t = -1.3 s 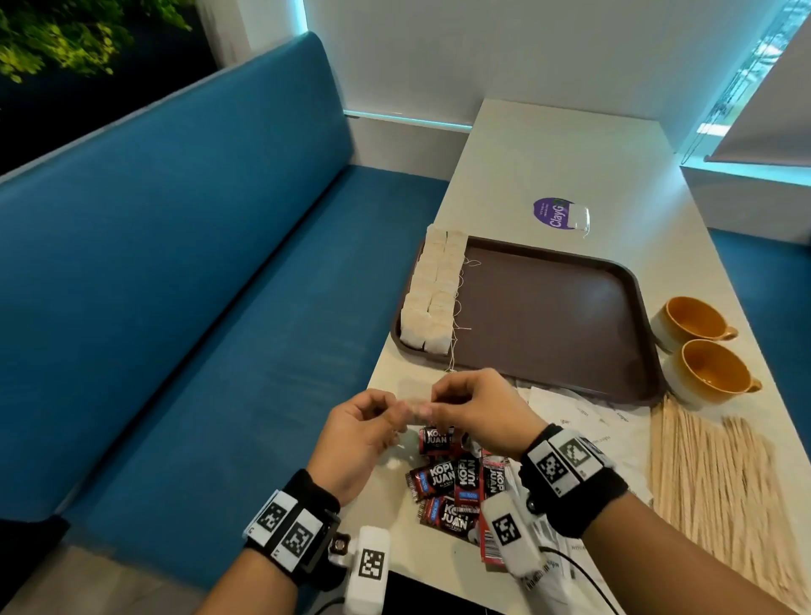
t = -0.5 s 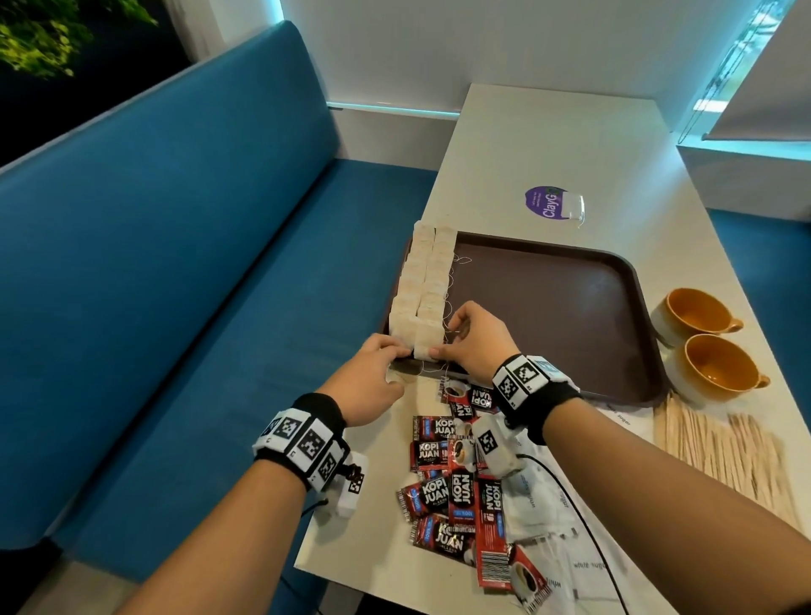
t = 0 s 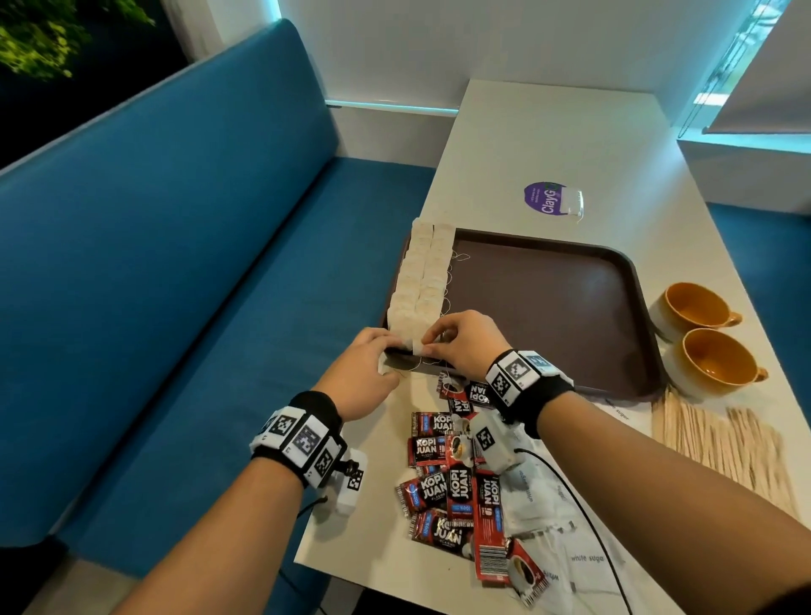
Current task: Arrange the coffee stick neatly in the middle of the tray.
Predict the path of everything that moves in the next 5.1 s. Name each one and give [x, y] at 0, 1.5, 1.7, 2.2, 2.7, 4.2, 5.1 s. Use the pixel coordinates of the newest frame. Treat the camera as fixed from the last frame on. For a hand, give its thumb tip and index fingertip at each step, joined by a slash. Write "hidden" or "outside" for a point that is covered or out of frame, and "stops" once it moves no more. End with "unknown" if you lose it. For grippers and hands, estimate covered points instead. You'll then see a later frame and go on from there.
bunch of red and black coffee sticks: [456, 486] [456, 486] [467, 479] [454, 477] [381, 443] [428, 485] [411, 471]
small bunch of red and black coffee sticks: hidden [562, 447] [608, 440] [531, 432] [455, 424] [520, 527] [546, 470]
left hand: [394, 371]/[409, 340] [421, 444]/[406, 442] [444, 465]/[444, 454] [466, 501]/[465, 456] [402, 455]/[377, 460] [445, 514]/[445, 478] [423, 491]/[410, 497]
right hand: [420, 347]/[424, 344] [567, 472]/[572, 464] [592, 455]/[580, 440] [456, 437]/[454, 425] [472, 440]/[476, 429] [513, 552]/[523, 532] [535, 496]/[539, 495]

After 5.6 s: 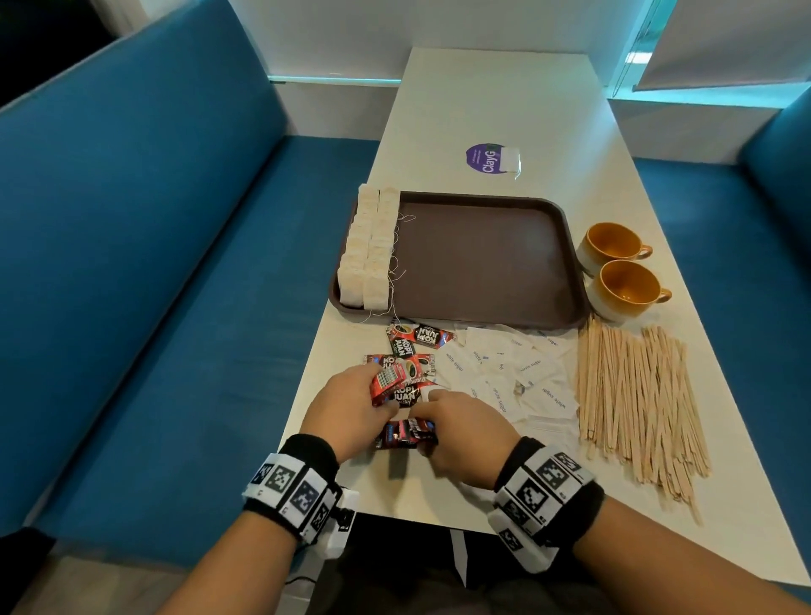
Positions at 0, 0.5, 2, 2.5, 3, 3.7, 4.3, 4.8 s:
bunch of red and black coffee sticks: [392, 380] [360, 398] [362, 349] [371, 352] [350, 389] [328, 365] [408, 372] [418, 367]
small bunch of red and black coffee sticks: [411, 432] [414, 428] [463, 306] [416, 341] [402, 366] [414, 327] [433, 346] hidden
left hand: [396, 400]/[393, 385] [366, 425]/[354, 420] [362, 371]/[356, 372] [361, 382]/[368, 358] [352, 414]/[336, 403] [363, 354]/[359, 333] [447, 379]/[445, 362] [440, 367]/[456, 347]
right hand: [423, 443]/[406, 420] [422, 444]/[413, 422] [447, 308]/[438, 318] [428, 348]/[421, 349] [417, 364]/[394, 354] [407, 327]/[414, 328] [407, 347]/[402, 326] [423, 326]/[424, 299]

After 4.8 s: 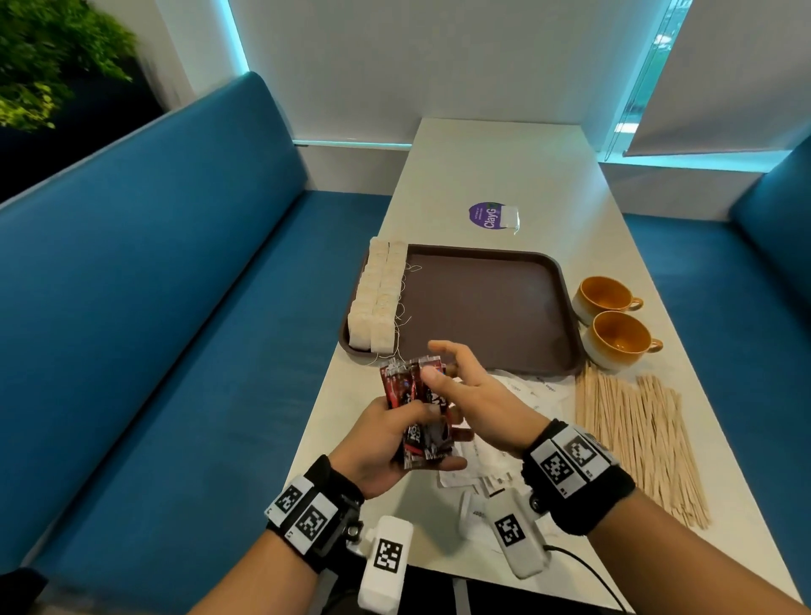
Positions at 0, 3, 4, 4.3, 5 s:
bunch of red and black coffee sticks: [419, 408] [345, 396] [337, 406] [336, 405] [343, 402]
Kopi Juan coffee stick: hidden hidden [367, 398] [393, 411] [438, 279]
left hand: [440, 408]/[455, 390] [369, 423]/[381, 406] [376, 416]/[378, 407] [373, 414]/[373, 405] [368, 408]/[376, 399]
right hand: [425, 369]/[426, 344] [451, 244]/[455, 235] [387, 415]/[392, 411] [410, 403]/[406, 397] [453, 286]/[457, 274]

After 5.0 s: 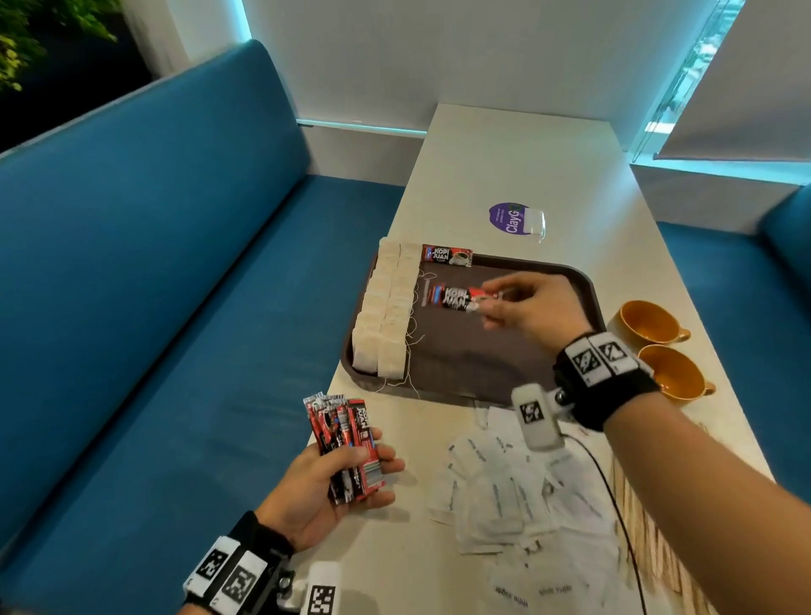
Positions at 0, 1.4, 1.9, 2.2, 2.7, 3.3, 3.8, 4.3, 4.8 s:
bunch of red and black coffee sticks: [345, 444] [347, 436] [347, 447] [353, 446] [366, 449] [357, 443] [355, 444] [365, 419] [343, 414]
Kopi Juan coffee stick: [461, 298] [447, 261] [447, 269] stops
Kopi Juan coffee stick: hidden hidden hidden [385, 434] [406, 441] [425, 453] [429, 439] [435, 417] [465, 313]
left hand: [374, 456]/[382, 437] [376, 464]/[392, 446] [382, 469]/[387, 447] [385, 469]/[388, 455] [402, 481]/[403, 450] [390, 463]/[392, 445] [392, 470]/[392, 447] [408, 428]/[405, 412] [381, 418]/[378, 408]
right hand: [480, 309]/[484, 294] [456, 258]/[482, 254] [475, 296]/[480, 296] [421, 430]/[428, 420] [411, 462]/[414, 452] [434, 474]/[436, 463] [427, 462]/[434, 436] [435, 422]/[442, 404] [486, 322]/[485, 310]

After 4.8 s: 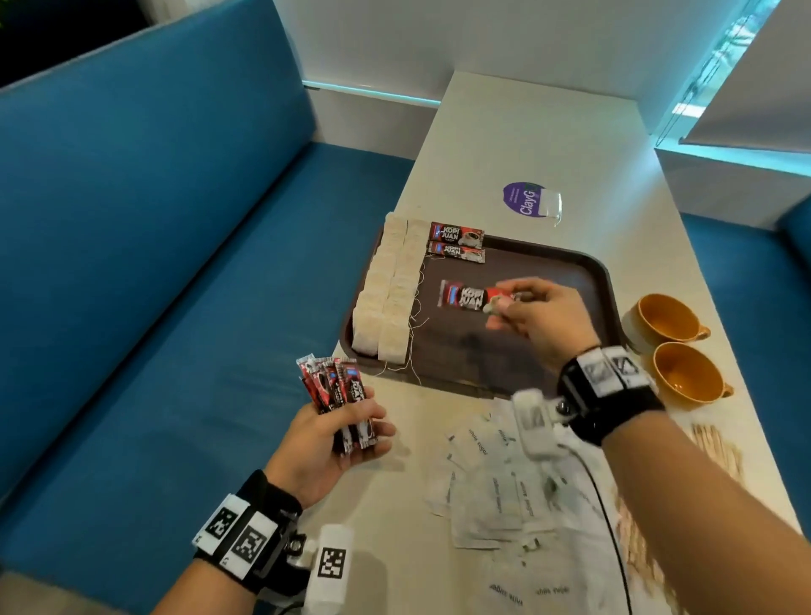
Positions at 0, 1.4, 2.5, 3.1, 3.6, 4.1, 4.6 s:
bunch of red and black coffee sticks: [340, 398] [345, 397] [354, 407] [348, 409] [342, 400] stops
Kopi Juan coffee stick: [474, 298] [456, 251] stops
Kopi Juan coffee stick: hidden hidden [380, 406] [412, 413] [407, 429] [471, 266] [454, 256]
left hand: [380, 405]/[377, 393] [385, 413]/[385, 410] [388, 435]/[384, 412] [388, 422]/[385, 414] [383, 430]/[378, 407] [372, 414]/[377, 399] [372, 415]/[378, 406]
right hand: [497, 308]/[497, 295] [462, 254]/[487, 245] [459, 332]/[464, 328] [411, 442]/[419, 441] [434, 433]/[435, 414] [492, 278]/[496, 262] [469, 260]/[477, 255]

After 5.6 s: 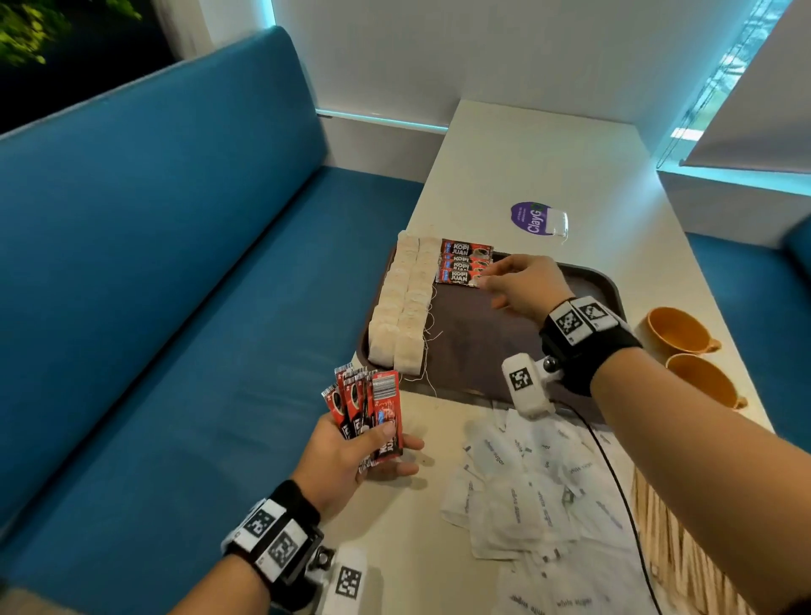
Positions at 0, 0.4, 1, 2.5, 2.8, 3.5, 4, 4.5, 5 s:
Kopi Juan coffee stick: [387, 408] [408, 419] [411, 434] [481, 288] [468, 285] [463, 286] [467, 295] stops
Kopi Juan coffee stick: hidden hidden hidden [386, 417] [386, 417] [387, 418] [395, 415] [410, 429] [426, 432]
left hand: [396, 425]/[392, 415] [407, 444]/[402, 415] [387, 411]/[393, 405] [390, 427]/[398, 416] [392, 430]/[398, 420] [392, 431]/[398, 417] [389, 429]/[398, 411] [411, 452]/[409, 412] [398, 431]/[400, 411]
right hand: [479, 281]/[486, 279] [408, 427]/[416, 414] [446, 440]/[416, 432] [504, 295]/[504, 284] [486, 288]/[492, 280] [476, 291]/[490, 285] [486, 302]/[489, 301] [411, 423]/[403, 396] [443, 410]/[437, 379]

